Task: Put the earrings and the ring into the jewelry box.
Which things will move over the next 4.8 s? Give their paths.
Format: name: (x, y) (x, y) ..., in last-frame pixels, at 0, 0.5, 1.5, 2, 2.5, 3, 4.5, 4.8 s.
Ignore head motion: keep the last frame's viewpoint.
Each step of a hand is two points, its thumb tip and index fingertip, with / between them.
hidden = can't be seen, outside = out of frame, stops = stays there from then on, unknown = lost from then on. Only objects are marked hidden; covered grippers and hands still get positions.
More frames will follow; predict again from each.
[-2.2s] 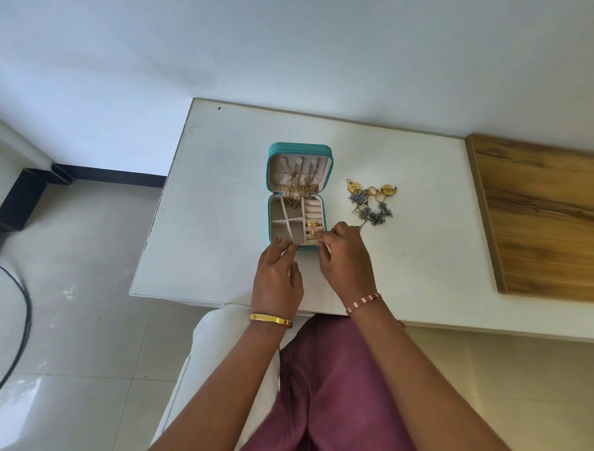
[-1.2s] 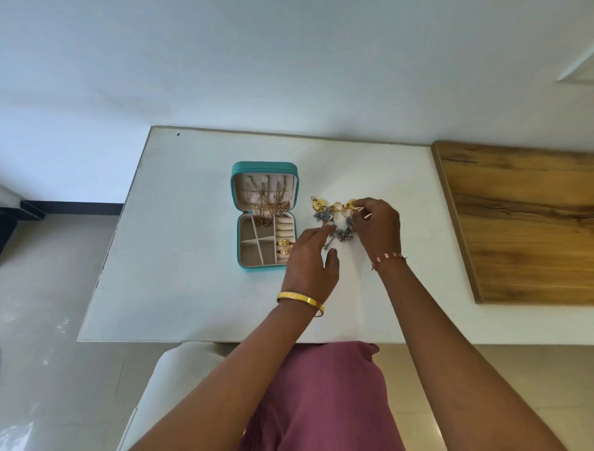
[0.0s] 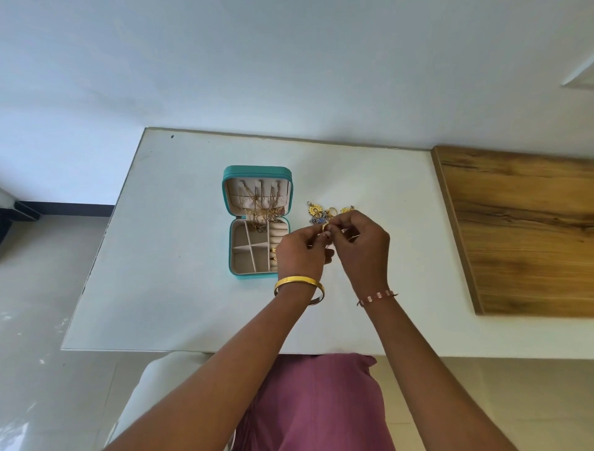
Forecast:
wide gold ring: (326, 227) (309, 233) (252, 304) (247, 301) (254, 292) (245, 271) (257, 267) (277, 238)
thin gold ring: (331, 212) (314, 236) (267, 301) (259, 306) (262, 303) (284, 247) (279, 245) (279, 245)
left hand: (323, 235)/(325, 226) (305, 234)/(307, 230) (258, 309)/(257, 301) (252, 311)/(249, 298) (256, 299)/(252, 285) (247, 280)/(245, 270) (260, 274)/(255, 272) (254, 272)/(255, 264)
right hand: (334, 227)/(330, 224) (341, 210)/(332, 197) (270, 298)/(271, 298) (261, 304)/(263, 305) (266, 304)/(264, 295) (288, 247)/(286, 239) (261, 267)/(257, 258) (278, 238)/(276, 231)

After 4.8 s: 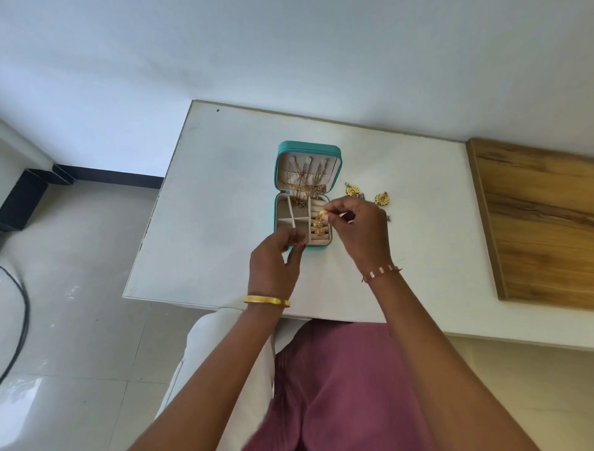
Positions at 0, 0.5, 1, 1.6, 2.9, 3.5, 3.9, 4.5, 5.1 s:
silver dangling earring: (362, 219) (362, 219) (362, 219) (362, 219) (362, 219) (362, 219) (356, 233) (350, 245) (367, 235)
silver dangling earring: (375, 223) (375, 223) (375, 223) (375, 223) (375, 223) (375, 223) (368, 229) (356, 243) (361, 255)
left hand: (301, 242)/(301, 235) (284, 257)/(283, 236) (281, 257)/(284, 238) (279, 257)/(282, 236) (272, 250)/(273, 234) (329, 246)/(335, 234) (342, 253)/(352, 246) (334, 269)/(344, 260) (353, 240)/(354, 226)
right hand: (325, 213)/(323, 206) (320, 208)/(321, 202) (323, 208)/(322, 201) (327, 220)/(323, 213) (293, 228)/(299, 235) (383, 238)/(378, 228) (364, 263)/(357, 246) (362, 240)/(362, 237) (369, 234)/(371, 235)

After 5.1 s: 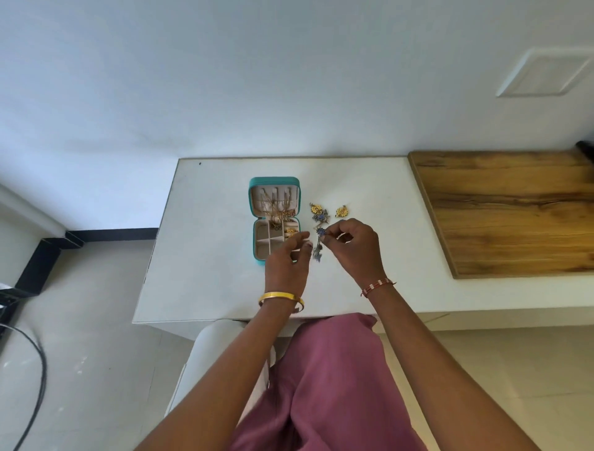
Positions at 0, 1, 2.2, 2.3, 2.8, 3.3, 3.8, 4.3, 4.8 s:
silver dangling earring: (320, 237) (299, 253) (272, 282) (271, 282) (269, 288) (271, 283) (269, 277) (267, 236) (271, 240)
silver dangling earring: (317, 253) (304, 294) (297, 289) (297, 287) (298, 270) (301, 273) (295, 265) (288, 257) (283, 250)
left hand: (308, 241)/(309, 231) (290, 231)/(297, 228) (264, 271)/(266, 263) (261, 271)/(264, 263) (261, 278)/(264, 267) (264, 274)/(267, 264) (266, 271)/(263, 262) (251, 258)/(255, 250) (249, 273)/(248, 258)
right hand: (322, 236)/(324, 236) (321, 264)/(314, 264) (292, 286)/(291, 282) (293, 282)/(293, 279) (308, 256)/(303, 257) (303, 254)/(290, 250) (272, 265)/(272, 263) (270, 228)/(272, 229) (276, 232)/(278, 233)

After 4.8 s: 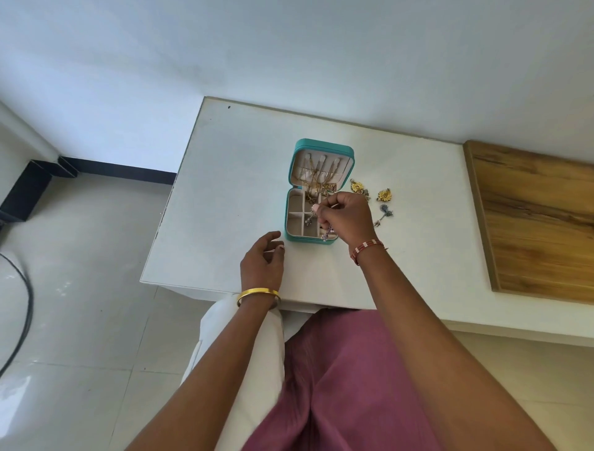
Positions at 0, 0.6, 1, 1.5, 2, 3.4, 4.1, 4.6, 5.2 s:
silver dangling earring: (324, 231) (320, 221) (316, 214) (311, 219) stops
silver dangling earring: (383, 214) (383, 214) (383, 214) (383, 214) (383, 214) (386, 267) (433, 270) (501, 273) (448, 296)
left hand: (278, 248)/(277, 231) (284, 248)/(283, 228) (283, 247)/(283, 231) (280, 250)/(289, 240) (355, 237)/(371, 232) (392, 254)/(412, 228) (425, 300)/(477, 269) (477, 353)/(548, 353) (488, 317)/(525, 349)
right hand: (316, 208)/(322, 211) (330, 205)/(319, 195) (319, 215)/(313, 205) (349, 223)/(337, 219) (396, 223)/(393, 217) (429, 243)/(413, 228) (497, 290)/(498, 292) outside (576, 321)/(573, 304)

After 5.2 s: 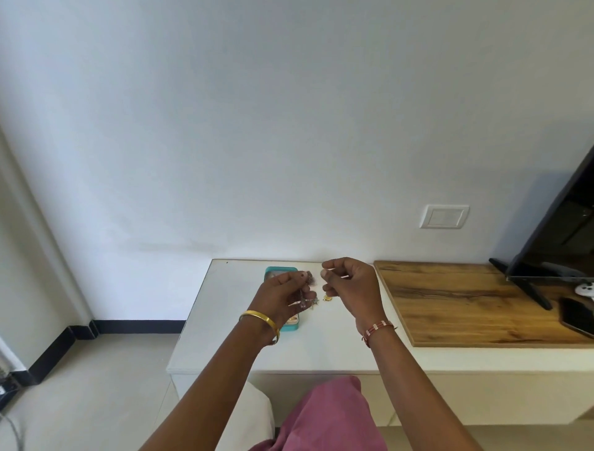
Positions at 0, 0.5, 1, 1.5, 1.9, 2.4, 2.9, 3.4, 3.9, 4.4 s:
silver dangling earring: (309, 286) (294, 290) (302, 304) (298, 320) (295, 312) (295, 312) (297, 319) (297, 318) (297, 321) (295, 316)
silver dangling earring: (312, 300) (312, 300) (312, 300) (312, 300) (312, 300) (312, 300) (312, 300) (312, 300) (322, 311) (318, 306)
small triangular silver earring: (310, 303) (310, 303) (310, 303) (310, 303) (310, 303) (311, 307) (318, 321) stops
left hand: (305, 276)/(312, 279) (293, 283)/(298, 282) (290, 300)/(292, 291) (298, 312)/(302, 306) (292, 306)/(295, 302) (292, 309)/(295, 304) (294, 317)/(296, 308) (294, 314)/(297, 306) (295, 316)/(297, 308) (292, 310)/(295, 304)
right hand: (323, 271)/(322, 268) (299, 281)/(299, 280) (301, 297)/(302, 297) (301, 309)/(298, 307) (320, 301)/(318, 300) (316, 308)/(316, 308) (319, 324)/(318, 319) (320, 304)/(316, 298) (325, 312)/(324, 311) (321, 298)/(319, 295)

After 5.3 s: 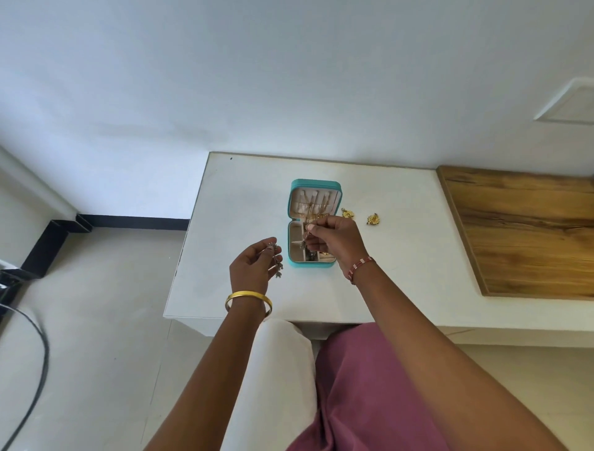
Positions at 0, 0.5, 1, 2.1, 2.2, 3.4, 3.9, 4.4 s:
silver dangling earring: (276, 261) (278, 269) (289, 265) (297, 254) stops
silver dangling earring: (305, 236) (299, 250) hidden (297, 251) stops
small triangular silver earring: (362, 257) (362, 257) (362, 257) (362, 259) (362, 259) (330, 258) (315, 256) (289, 244)
small triangular silver earring: (348, 237) (348, 237) (348, 237) (348, 237) (348, 237) hidden (350, 242) (308, 235)
left hand: (269, 249)/(274, 239) (272, 258)/(276, 248) (285, 257)/(279, 238) (289, 271)/(297, 265) (302, 274)/(311, 269) (327, 259)/(330, 250) (315, 256)/(317, 251) (290, 243)/(288, 238)
right hand: (310, 229)/(307, 228) (304, 242)/(299, 241) (293, 251)/(289, 246) (348, 250)/(339, 246) (371, 264)/(363, 260) (346, 237)/(341, 244) (355, 240)/(353, 239) (308, 231)/(310, 232)

